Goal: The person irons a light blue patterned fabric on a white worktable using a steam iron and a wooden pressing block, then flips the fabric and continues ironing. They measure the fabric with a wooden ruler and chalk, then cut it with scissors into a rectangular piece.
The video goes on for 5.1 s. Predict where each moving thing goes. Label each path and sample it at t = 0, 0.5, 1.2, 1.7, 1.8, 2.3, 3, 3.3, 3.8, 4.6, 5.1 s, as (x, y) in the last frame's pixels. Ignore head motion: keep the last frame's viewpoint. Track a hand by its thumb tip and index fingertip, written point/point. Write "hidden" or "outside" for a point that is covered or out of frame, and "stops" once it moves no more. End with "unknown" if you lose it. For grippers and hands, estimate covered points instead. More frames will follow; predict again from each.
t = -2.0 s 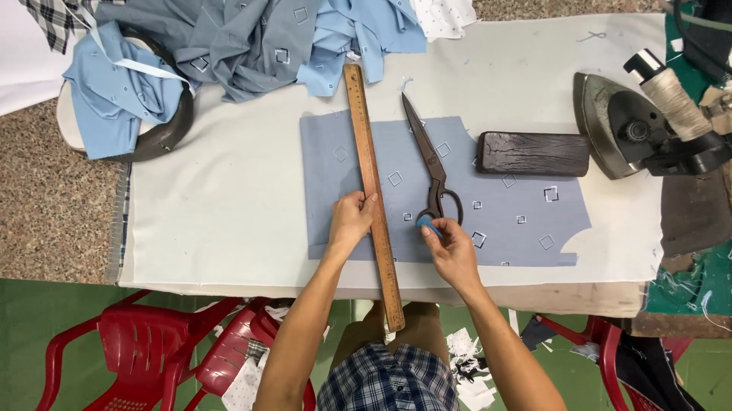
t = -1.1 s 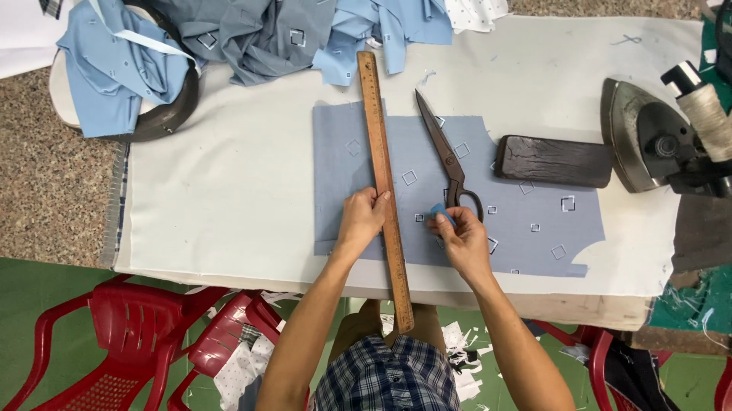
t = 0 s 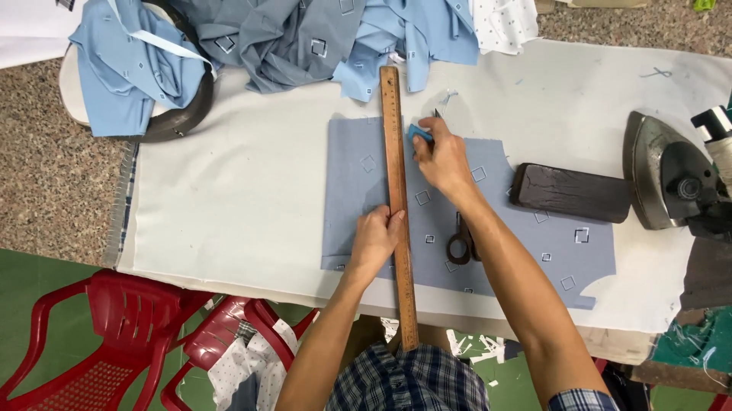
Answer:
wooden ruler: (399, 208) (399, 206) (400, 209) (398, 212) (391, 215) (300, 201) (294, 191) stops
blue tailor's chalk: (416, 132) (410, 116) (418, 239) (509, 249) (513, 252) stops
large dark tailor's scissors: (462, 226) (462, 226) (462, 226) (462, 226) (462, 226) (482, 209) (418, 360) (406, 335) (402, 326) stops
left hand: (400, 212)/(394, 226) (400, 211)/(394, 224) (400, 210)/(393, 223) (399, 213)/(392, 225) (390, 214)/(384, 222) (299, 206)/(296, 207) (391, 284)/(389, 262) (392, 271)/(397, 260) (394, 272)/(399, 267) stops
right hand: (419, 140)/(419, 129) (413, 125)/(410, 114) (420, 249)/(414, 240) (512, 260)/(512, 248) (514, 261)/(533, 248) (473, 255)/(480, 217) (423, 405)/(419, 375) (409, 382)/(399, 363) (401, 370)/(395, 358) (398, 364)/(395, 354) (405, 371)/(398, 360)

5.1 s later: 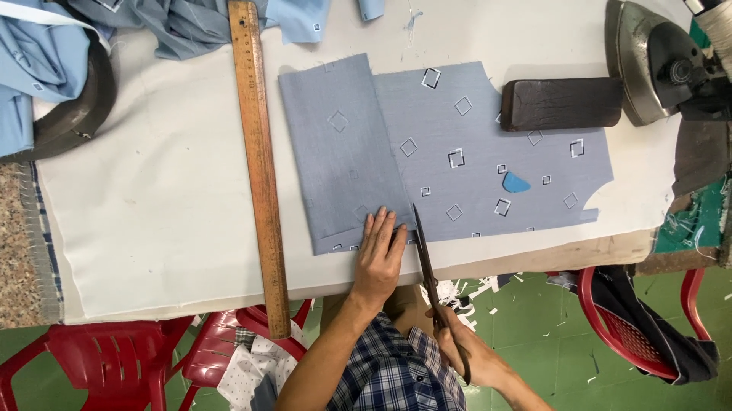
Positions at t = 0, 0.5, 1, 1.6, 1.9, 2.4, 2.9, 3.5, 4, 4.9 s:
large dark tailor's scissors: (431, 287) (429, 284) (429, 280) (436, 292) (431, 272) (426, 266) (426, 252) (420, 240) (419, 223) (412, 199)
right hand: (439, 332)/(424, 323) (436, 331)/(424, 321) (430, 325)/(429, 328) (444, 338)/(428, 326) (438, 318)/(430, 317) (429, 309)/(424, 308) (432, 295)/(421, 293) (423, 285)/(418, 286) (418, 266)/(414, 265) (413, 237)/(416, 251)

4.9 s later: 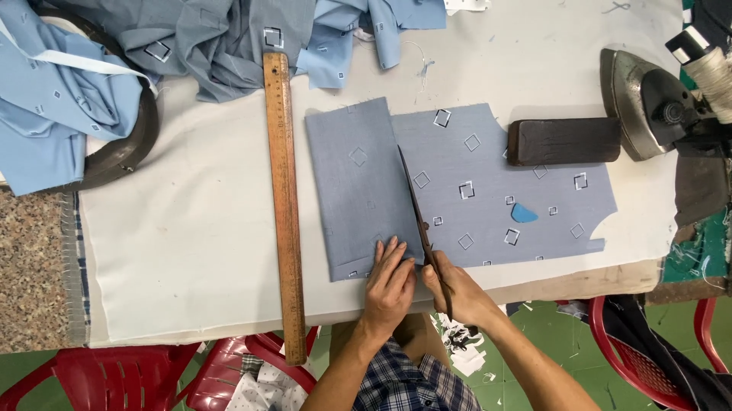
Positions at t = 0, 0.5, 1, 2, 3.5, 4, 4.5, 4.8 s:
blue tailor's chalk: (523, 213) (523, 213) (523, 213) (523, 213) (523, 213) (523, 213) (523, 213) (505, 143)
large dark tailor's scissors: (422, 228) (420, 220) (415, 209) (408, 178) (526, 290) (513, 79) (485, 43) (485, 43)
left hand: (412, 265)/(414, 260) (411, 264)/(414, 260) (411, 264)/(412, 260) (409, 263)/(411, 262) (417, 266)/(417, 255) (421, 262)/(420, 252) (514, 215)/(512, 205) (505, 214)/(502, 203)
right hand: (424, 266)/(426, 279) (423, 253)/(419, 272) (415, 246)/(419, 259) (411, 212)/(419, 233) (511, 337)/(505, 309) (539, 118)/(524, 91) (533, 176)/(533, 167) (526, 218)/(538, 207)

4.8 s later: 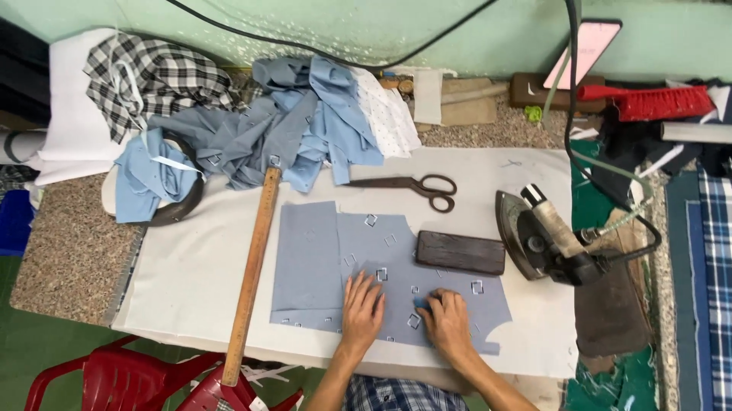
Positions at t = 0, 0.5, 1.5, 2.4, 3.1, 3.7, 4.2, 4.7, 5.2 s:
blue tailor's chalk: (413, 246) (400, 160) stops
light blue patterned fabric piece: (387, 277) (387, 277) (387, 277) (370, 286) (253, 395) outside outside outside outside
dark wooden pressing block: (460, 252) (460, 252) (440, 199) (434, 213) stops
left hand: (381, 294)/(381, 286) (361, 271)/(362, 269) (334, 330)/(325, 321) (238, 295)/(242, 292) outside outside outside outside outside
right hand: (418, 307)/(428, 300) (406, 162)/(407, 157) (408, 186)/(427, 172) (346, 349)/(372, 321) (347, 371)/(332, 367) outside outside outside outside

